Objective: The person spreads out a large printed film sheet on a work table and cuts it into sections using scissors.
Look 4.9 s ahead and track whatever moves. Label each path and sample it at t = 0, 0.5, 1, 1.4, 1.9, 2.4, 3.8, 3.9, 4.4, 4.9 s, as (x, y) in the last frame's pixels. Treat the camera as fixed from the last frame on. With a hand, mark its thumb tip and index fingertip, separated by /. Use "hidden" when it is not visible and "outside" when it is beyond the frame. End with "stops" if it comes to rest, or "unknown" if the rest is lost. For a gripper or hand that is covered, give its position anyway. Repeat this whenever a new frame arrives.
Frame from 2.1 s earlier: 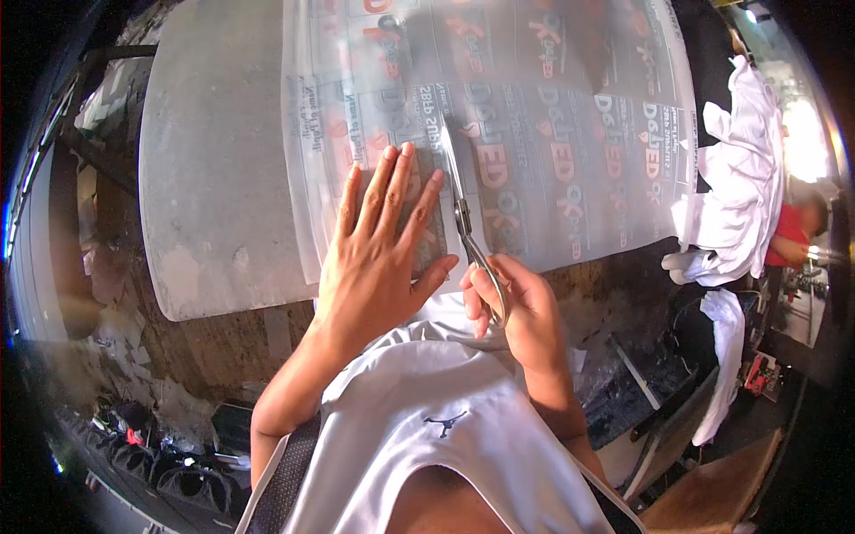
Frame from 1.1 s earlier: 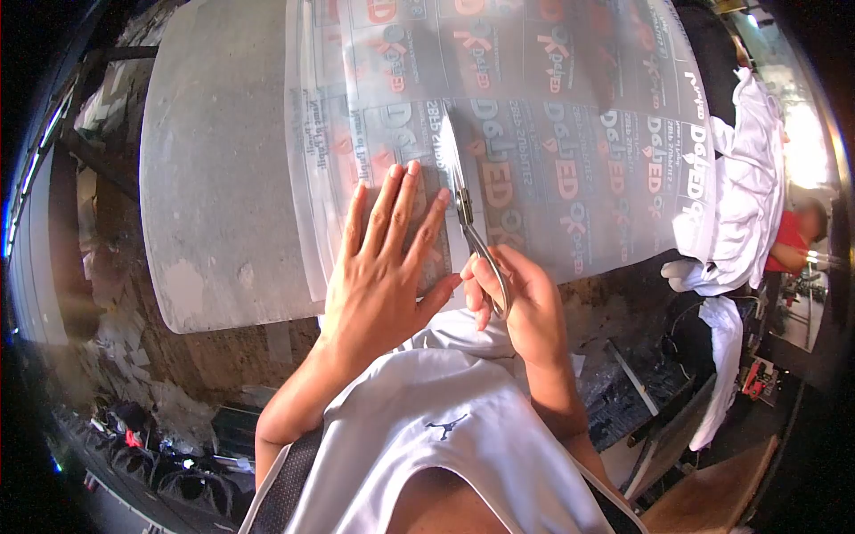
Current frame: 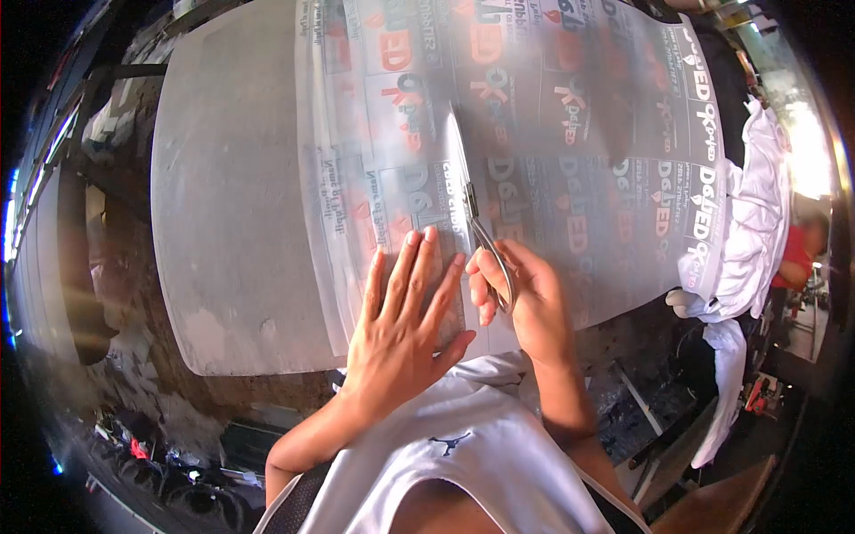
metal scissors: (473, 214) (467, 167) (466, 143) (465, 125) (462, 104) (457, 85) (452, 53) (453, 51) (448, 27) (600, 42)
large printed translucent film sheet: (541, 160) (545, 157) (549, 153) (551, 149) (552, 147) hidden (560, 142) (560, 141) (569, 143) (596, 148)
right hand: (484, 252)/(471, 272) (478, 208)/(467, 234) (479, 184)/(471, 212) (477, 165)/(470, 193) (474, 143)/(470, 173) (468, 120)/(460, 152) (468, 80)/(459, 114) (467, 76)/(459, 111) (461, 44)/(454, 78) (611, 90)/(582, 120)

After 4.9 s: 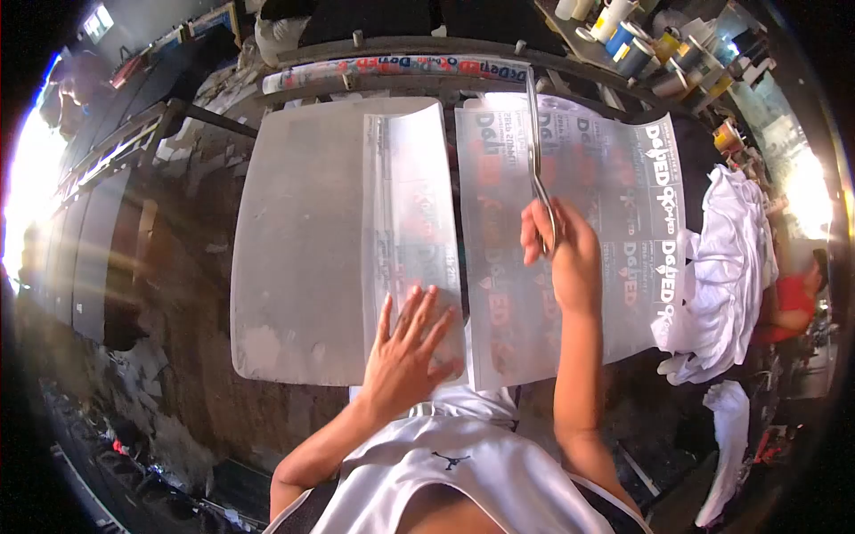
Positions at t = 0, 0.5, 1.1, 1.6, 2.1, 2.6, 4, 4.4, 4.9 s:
metal scissors: (537, 174) (505, 354) (529, 388) (522, 390) (514, 396) (514, 397) (428, 446) (445, 441) (448, 436)
large printed translucent film sheet: (572, 238) (572, 238) (573, 239) (573, 242) (570, 241) (568, 240) (549, 245) (555, 247) (541, 255)
left hand: (457, 364)/(452, 310) (454, 300)/(453, 290) (476, 227)/(456, 224) (471, 230)/(451, 220) (474, 234)/(453, 223) (474, 233)/(457, 230) (456, 233)/(453, 238) (451, 223)/(457, 228) (425, 227)/(413, 222)
right hand: (540, 202)/(528, 220) (510, 393)/(499, 400) (527, 428)/(520, 429) (521, 430)/(513, 431) (516, 435)/(508, 434) (515, 437)/(509, 436) (444, 479)/(435, 483) (463, 465)/(440, 473) (470, 463)/(450, 471)

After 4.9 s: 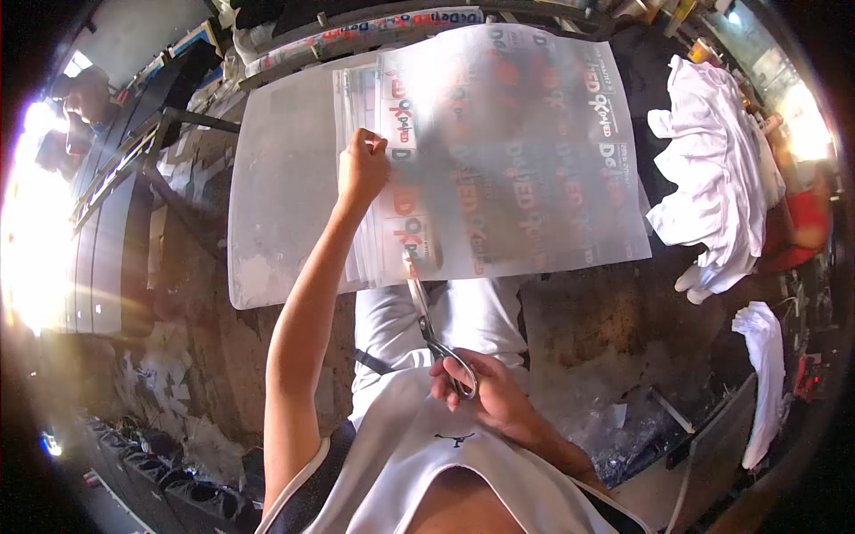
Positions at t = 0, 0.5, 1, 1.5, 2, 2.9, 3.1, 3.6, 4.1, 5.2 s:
metal scissors: (426, 328) (510, 334) (481, 364) (465, 329) (456, 317) (458, 324) (456, 319) (454, 299) (456, 283) (453, 261)
large printed translucent film sheet: (508, 154) (509, 165) (504, 162) (500, 170) (496, 176) (486, 187) (487, 187) (484, 187) (479, 185) (473, 184)
left hand: (387, 139)/(378, 139) (397, 160)/(389, 138) (433, 236)/(424, 192) (431, 240)/(423, 190) (433, 249)/(424, 191) (438, 258)/(426, 193) stops
right hand: (454, 358)/(436, 375) (516, 362)/(507, 369) (492, 407)/(490, 409) (465, 372)/(462, 377) (458, 358)/(453, 364) (461, 365)/(457, 373) (458, 359)/(457, 371) (459, 334)/(455, 349) (462, 318)/(461, 334) (460, 295)/(457, 307)

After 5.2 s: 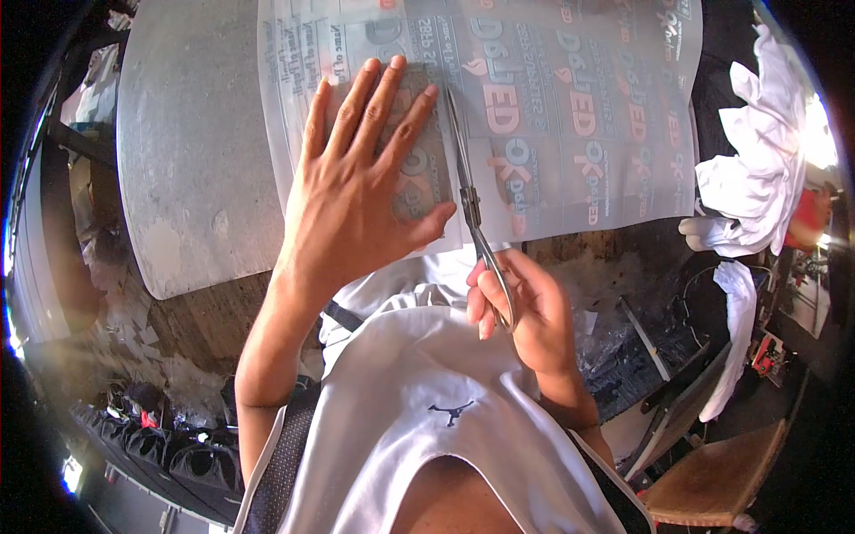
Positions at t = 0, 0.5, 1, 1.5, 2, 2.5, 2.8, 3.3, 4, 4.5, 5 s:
metal scissors: (470, 207) (467, 194) (465, 180) (464, 164) (463, 143) (459, 114) (456, 98) (448, 47) outside outside outside
large printed translucent film sheet: (521, 83) (519, 78) (519, 74) (517, 70) (516, 59) (513, 44) (515, 35) (520, 12) outside hidden hidden
right hand: (484, 272)/(474, 283) (481, 258)/(471, 276) (482, 242)/(468, 264) (482, 225)/(468, 248) (481, 205)/(465, 229) (479, 170)/(464, 198) (475, 153)/(461, 181) (466, 89)/(452, 122) (453, 29)/(444, 65) outside/(444, 34) outside/(443, 15)

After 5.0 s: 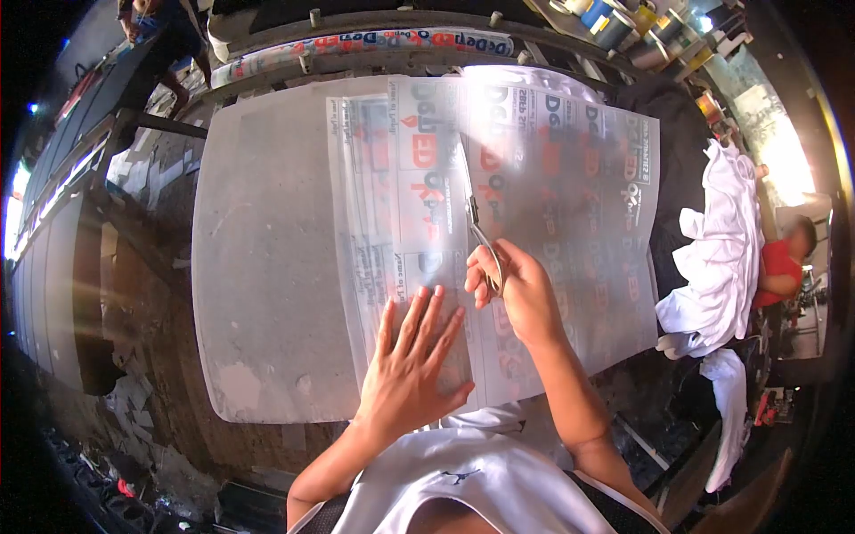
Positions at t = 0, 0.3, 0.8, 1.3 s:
metal scissors: (473, 215) (473, 211) (472, 204) (471, 197)

